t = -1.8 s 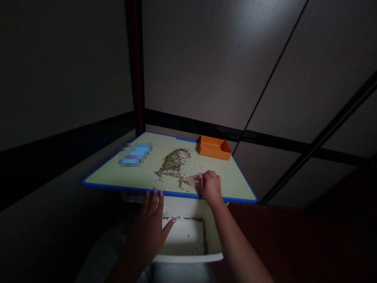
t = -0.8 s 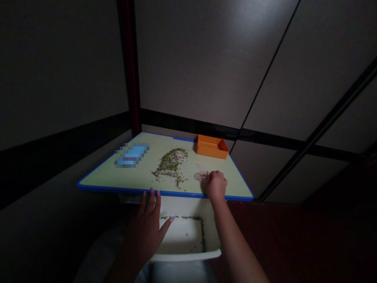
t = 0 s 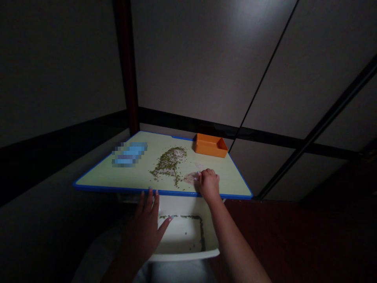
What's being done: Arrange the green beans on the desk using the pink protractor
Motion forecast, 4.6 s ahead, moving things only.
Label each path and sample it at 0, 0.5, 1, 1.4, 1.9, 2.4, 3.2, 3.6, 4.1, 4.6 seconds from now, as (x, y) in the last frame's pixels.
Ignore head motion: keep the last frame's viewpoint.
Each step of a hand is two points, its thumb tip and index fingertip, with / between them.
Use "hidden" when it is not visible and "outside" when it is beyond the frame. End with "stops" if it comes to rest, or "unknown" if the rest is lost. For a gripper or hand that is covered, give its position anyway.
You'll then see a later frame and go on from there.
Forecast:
translucent pink protractor: (193, 178) (199, 174) (197, 174) (201, 171) (200, 173) (200, 172) (198, 172) (196, 175) (195, 175) (193, 176)
right hand: (200, 175)/(200, 178) (208, 172)/(207, 176) (205, 172)/(205, 176) (209, 171)/(208, 175) (208, 173)/(208, 176) (207, 172)/(207, 175) (203, 173)/(202, 176) (202, 174)/(200, 178) (201, 175)/(200, 178) (199, 176)/(197, 179)

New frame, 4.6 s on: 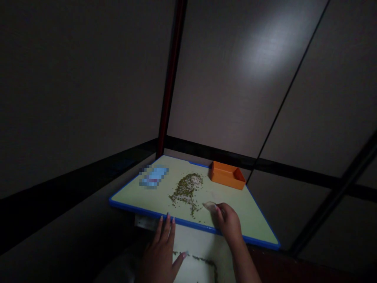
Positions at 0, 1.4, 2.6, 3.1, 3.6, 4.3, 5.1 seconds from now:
translucent pink protractor: (210, 206) (217, 204) (233, 199) (224, 201) (211, 205) (215, 204) (215, 203)
left hand: (181, 251)/(174, 223) (176, 243)/(173, 224) (179, 247)/(176, 230) (181, 253)/(179, 230) (179, 250)/(177, 231) stops
right hand: (216, 207)/(214, 211) (225, 205)/(223, 210) (241, 204)/(237, 208) (232, 204)/(229, 208) (214, 210)/(213, 209) (219, 209)/(216, 207) (219, 209)/(217, 207)

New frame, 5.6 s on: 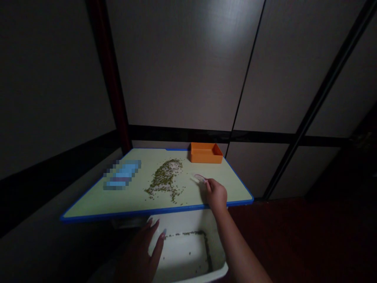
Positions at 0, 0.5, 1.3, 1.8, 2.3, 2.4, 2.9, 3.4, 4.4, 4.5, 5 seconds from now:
translucent pink protractor: (200, 178) (199, 183) (198, 182) (183, 185) (187, 182) (187, 181) (190, 179) (197, 168) (185, 176) (184, 176) (192, 171)
left hand: (163, 239)/(159, 223) (163, 239)/(160, 223) (170, 240)/(164, 216) (169, 238)/(164, 214) (161, 238)/(160, 215) (162, 239)/(160, 215) (166, 241)/(161, 215) stops
right hand: (207, 182)/(204, 183) (206, 182)/(204, 186) (205, 186)/(201, 182) (189, 188)/(189, 188) (184, 183)/(182, 183) (185, 184)/(183, 183) (193, 178)/(192, 180) (203, 169)/(200, 168) (188, 179)/(186, 172) (189, 180)/(184, 174) (194, 175)/(193, 169)

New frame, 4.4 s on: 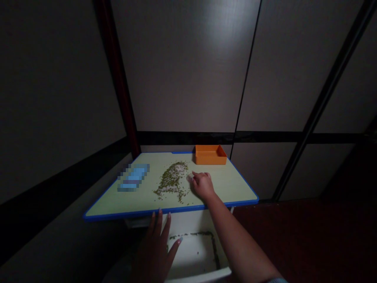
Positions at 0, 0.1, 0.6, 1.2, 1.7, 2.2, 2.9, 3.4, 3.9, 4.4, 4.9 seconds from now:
translucent pink protractor: (190, 178) (189, 178) (198, 173) (190, 175) (186, 179) (184, 180) (186, 184) (185, 184) (181, 195) (180, 201) (180, 202)
right hand: (194, 180)/(191, 173) (194, 181)/(189, 175) (199, 176)/(198, 170) (195, 179)/(189, 173) (192, 183)/(185, 177) (193, 183)/(185, 176) (195, 182)/(187, 178) (191, 183)/(187, 178) (186, 194)/(183, 188) (184, 200)/(179, 192) (183, 201)/(182, 197)

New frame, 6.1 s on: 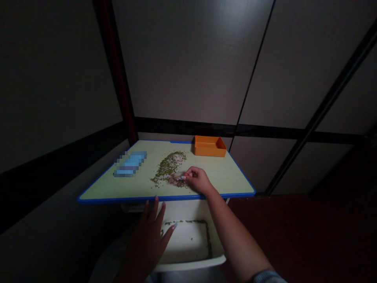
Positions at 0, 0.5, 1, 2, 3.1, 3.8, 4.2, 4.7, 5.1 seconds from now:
translucent pink protractor: (179, 178) (185, 179) (186, 178) (190, 176) (191, 182) (190, 187) (190, 187) (189, 184) (177, 183)
right hand: (183, 178)/(186, 178) (189, 175)/(191, 176) (190, 174)/(191, 175) (196, 171)/(197, 174) (196, 177)/(191, 176) (195, 185)/(191, 182) (195, 185)/(191, 182) (194, 182)/(189, 179) (184, 180)/(183, 179)

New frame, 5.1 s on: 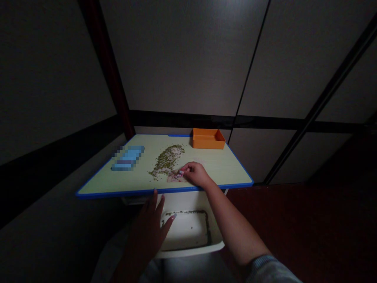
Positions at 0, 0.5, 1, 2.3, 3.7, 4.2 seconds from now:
translucent pink protractor: (176, 176) (187, 164) (186, 167) hidden (186, 169) (184, 171)
right hand: (182, 172)/(181, 172) (194, 162)/(193, 163) (193, 164)/(192, 165) unknown

